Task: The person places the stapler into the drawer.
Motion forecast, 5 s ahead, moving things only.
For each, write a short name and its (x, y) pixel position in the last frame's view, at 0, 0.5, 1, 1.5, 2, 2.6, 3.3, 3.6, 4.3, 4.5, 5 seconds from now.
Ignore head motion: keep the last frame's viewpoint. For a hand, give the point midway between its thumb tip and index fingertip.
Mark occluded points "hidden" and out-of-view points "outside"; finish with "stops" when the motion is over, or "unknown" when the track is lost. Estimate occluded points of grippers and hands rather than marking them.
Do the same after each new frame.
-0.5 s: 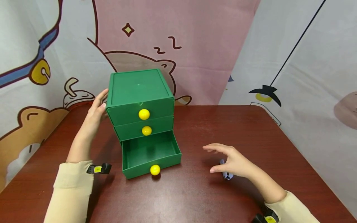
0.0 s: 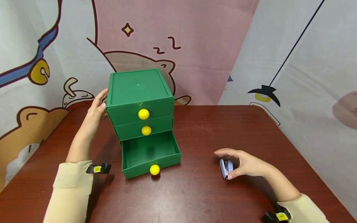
small lavender stapler: (226, 168) (227, 169) (224, 169) (215, 163) (200, 151) (178, 145) (165, 143) (163, 144) (165, 151) stops
right hand: (225, 165) (227, 170) (225, 171) (216, 163) (200, 152) (178, 145) (165, 143) (163, 144) (162, 145) (160, 147) (160, 160)

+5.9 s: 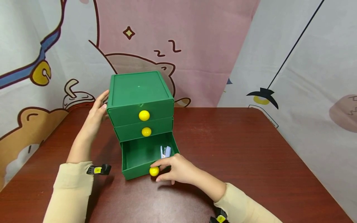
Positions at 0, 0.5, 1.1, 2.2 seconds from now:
green drawer with yellow knob: (151, 162) (151, 161) (148, 150) (145, 143)
right hand: (157, 176) (155, 173) (152, 158) (150, 146)

